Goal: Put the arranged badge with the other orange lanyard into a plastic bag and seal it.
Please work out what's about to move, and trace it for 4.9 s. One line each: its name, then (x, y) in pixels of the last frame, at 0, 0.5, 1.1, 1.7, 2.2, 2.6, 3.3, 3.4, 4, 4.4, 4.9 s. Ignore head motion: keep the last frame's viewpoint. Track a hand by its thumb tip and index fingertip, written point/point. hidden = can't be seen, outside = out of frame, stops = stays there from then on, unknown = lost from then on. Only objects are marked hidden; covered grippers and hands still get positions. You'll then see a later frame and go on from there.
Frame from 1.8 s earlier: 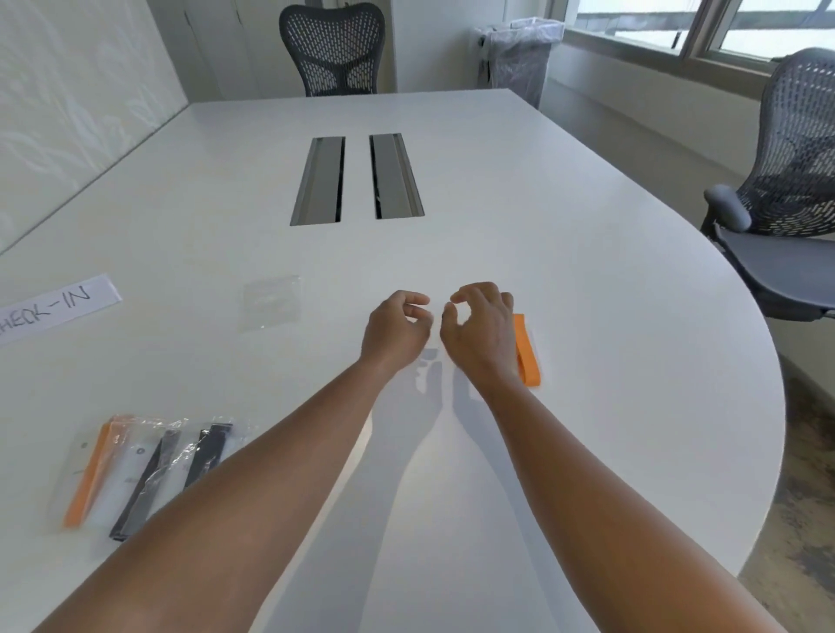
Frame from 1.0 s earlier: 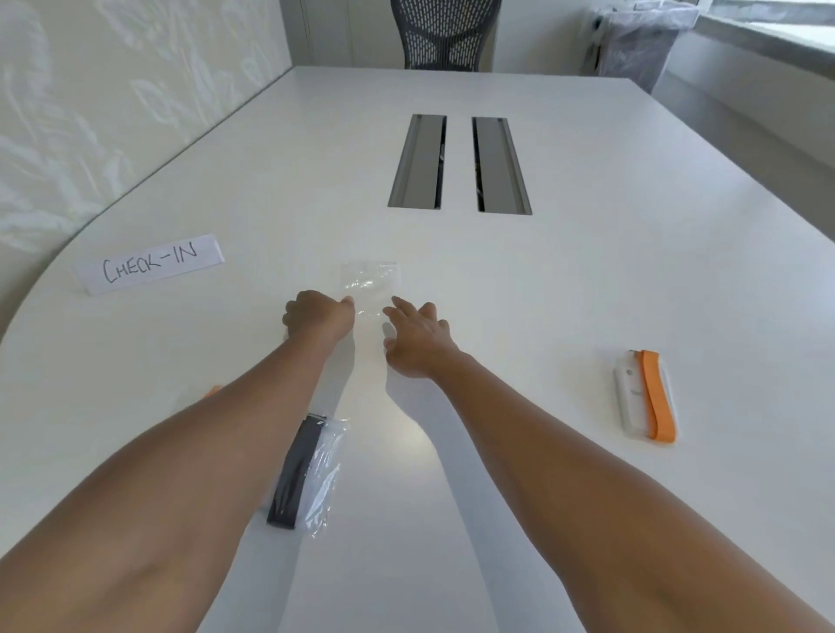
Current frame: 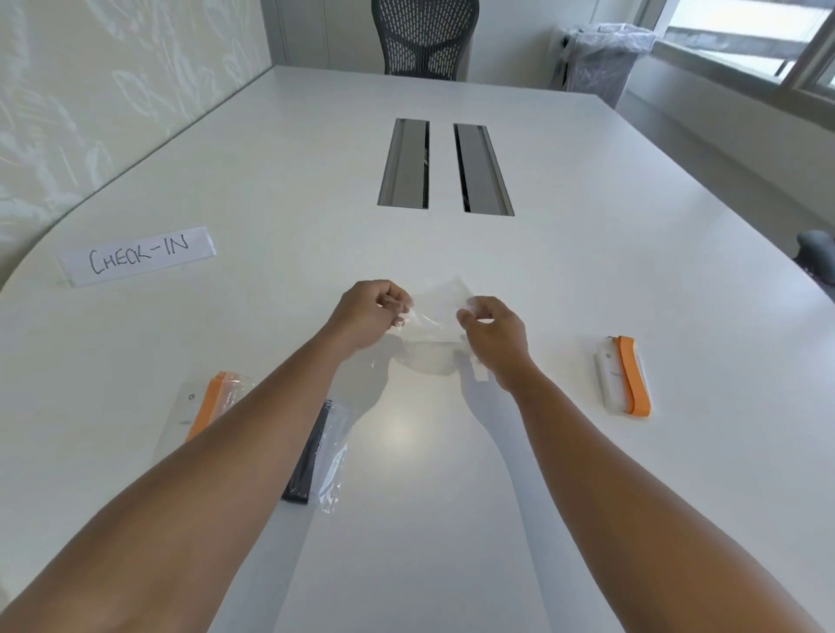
clear plastic zip bag: (436, 313) (479, 326) (517, 342) (496, 350) (485, 358) (491, 359) (508, 360) (510, 366) (512, 357) (524, 354) (526, 362)
left hand: (391, 308)/(406, 310) (461, 331)/(440, 328) (496, 376)/(502, 372) (515, 380)/(514, 382) (505, 382)/(513, 381) (511, 381)/(513, 384) (514, 389)/(519, 395) (512, 386)/(515, 394) (506, 392)/(514, 343) (528, 402)/(543, 314) (537, 414)/(543, 323)
right hand: (463, 312)/(465, 304) (512, 349)/(504, 352) (504, 392)/(503, 399) (512, 399)/(506, 379) (517, 393)/(515, 388) (522, 393)/(513, 388) (538, 379)/(528, 377) (544, 378)/(545, 378) (520, 389)/(512, 344) (522, 369)/(518, 345) (529, 393)/(526, 336)

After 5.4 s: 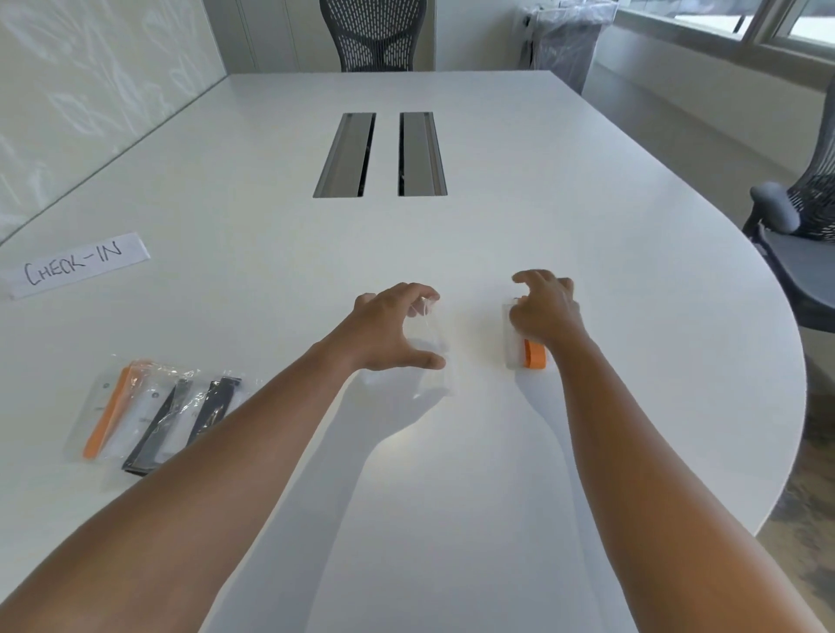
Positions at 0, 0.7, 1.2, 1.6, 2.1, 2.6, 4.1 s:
clear plastic zip bag: (423, 329) (421, 333) (415, 324) (417, 316) (429, 313) (420, 306) (433, 310)
badge with orange lanyard: (526, 339) (480, 350) (466, 299) (440, 304) (436, 305) (421, 306) (433, 313)
left hand: (445, 363)/(435, 300) (444, 369)/(430, 308) (438, 357)/(418, 294) (452, 348)/(425, 285) (423, 273)/(431, 283) (408, 252)/(414, 251) (401, 281)/(401, 270)
right hand: (527, 307)/(515, 279) (499, 328)/(500, 321) (501, 276)/(508, 275) (469, 282)/(481, 278) (449, 273)/(460, 264) (432, 268)/(440, 270) (477, 286)/(475, 268)

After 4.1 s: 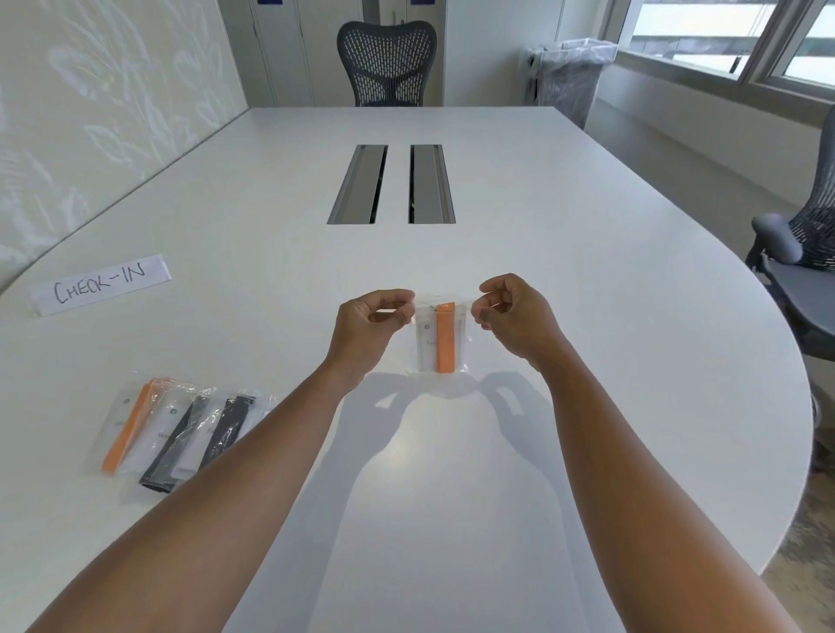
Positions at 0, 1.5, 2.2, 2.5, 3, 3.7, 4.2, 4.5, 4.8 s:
clear plastic zip bag: (442, 334) (445, 345) (437, 347) (445, 346) (442, 352) (438, 339) (419, 348) (394, 362) (342, 378)
badge with orange lanyard: (442, 337) (445, 348) (437, 349) (445, 349) (443, 355) (439, 341) (419, 350) (394, 365) (342, 380)
left hand: (412, 305)/(412, 295) (424, 313)/(430, 300) (417, 307)/(417, 299) (421, 307)/(422, 291) (428, 315)/(430, 318) (419, 298)/(426, 326) (393, 303)/(399, 336) (364, 320)/(375, 351) (308, 335)/(316, 365)
right hand: (484, 312)/(483, 294) (457, 313)/(460, 303) (463, 315)/(457, 301) (467, 311)/(465, 301) (452, 325)/(461, 310) (459, 301)/(471, 302) (438, 326)/(429, 336) (430, 335)/(417, 351) (379, 357)/(377, 366)

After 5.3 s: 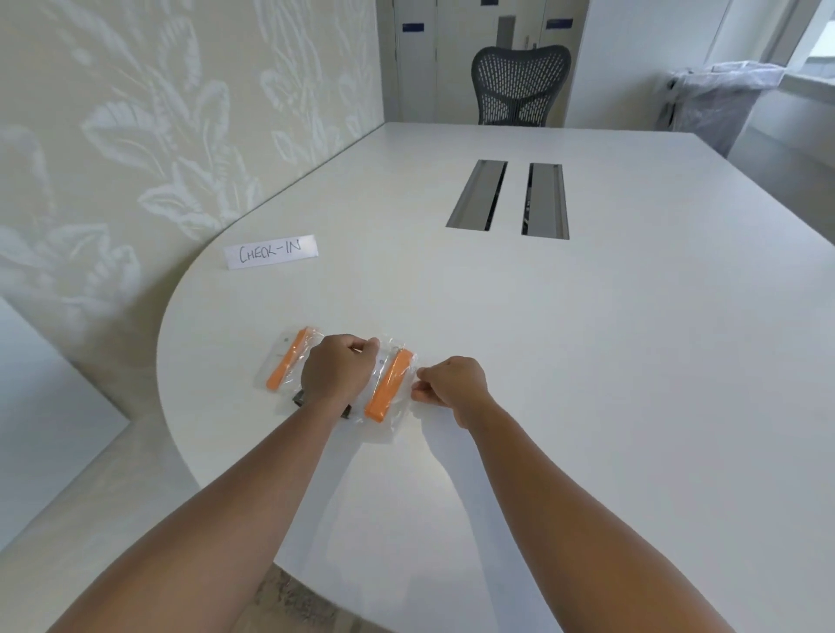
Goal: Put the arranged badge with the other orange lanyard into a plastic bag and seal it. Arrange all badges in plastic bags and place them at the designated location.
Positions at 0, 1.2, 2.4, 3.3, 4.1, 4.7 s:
clear plastic zip bag: (388, 382) (388, 400) (366, 383) (337, 344) (310, 312) (301, 274)
badge with orange lanyard: (388, 384) (386, 400) (369, 384) (338, 346) (311, 315) (302, 275)
bunch of bagged badges with orange and dark lanyards: (295, 367) (295, 367) (313, 367) (278, 347) (258, 318) (260, 285)
left hand: (372, 338)/(371, 351) (318, 316)/(320, 318) (324, 360)/(316, 360) (288, 359)/(295, 352) (256, 320)/(255, 322) (261, 284)/(257, 293)
right hand: (428, 379)/(426, 379) (393, 351)/(422, 370) (352, 363)/(403, 370) (315, 339)/(346, 343) (287, 314)/(303, 313) (286, 278)/(302, 281)

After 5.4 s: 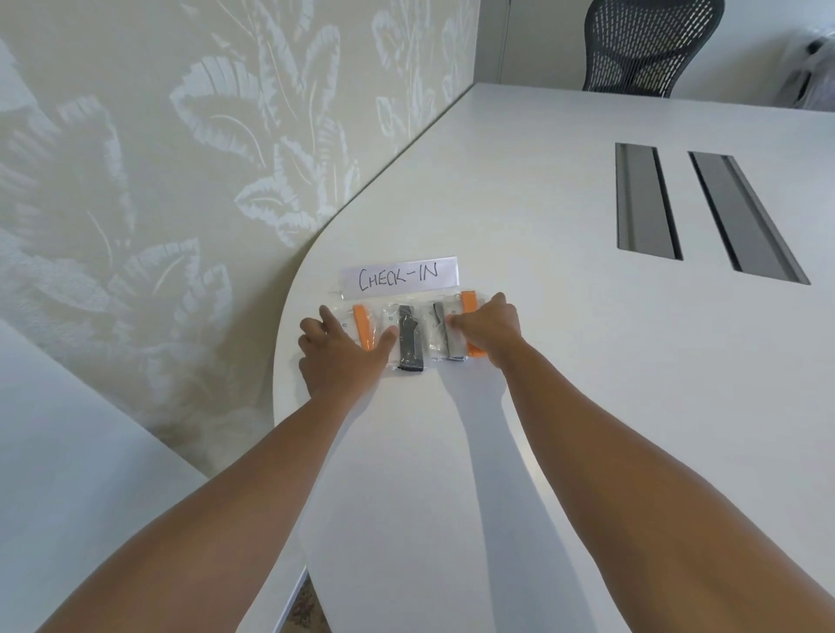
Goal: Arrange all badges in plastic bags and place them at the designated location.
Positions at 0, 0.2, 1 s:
badge with orange lanyard: (468, 320) (466, 303) (471, 306)
left hand: (391, 328)/(321, 310) (402, 325)/(356, 296) (410, 337)/(382, 310)
right hand: (452, 318)/(483, 309) (449, 311)/(475, 307) (423, 332)/(439, 311)

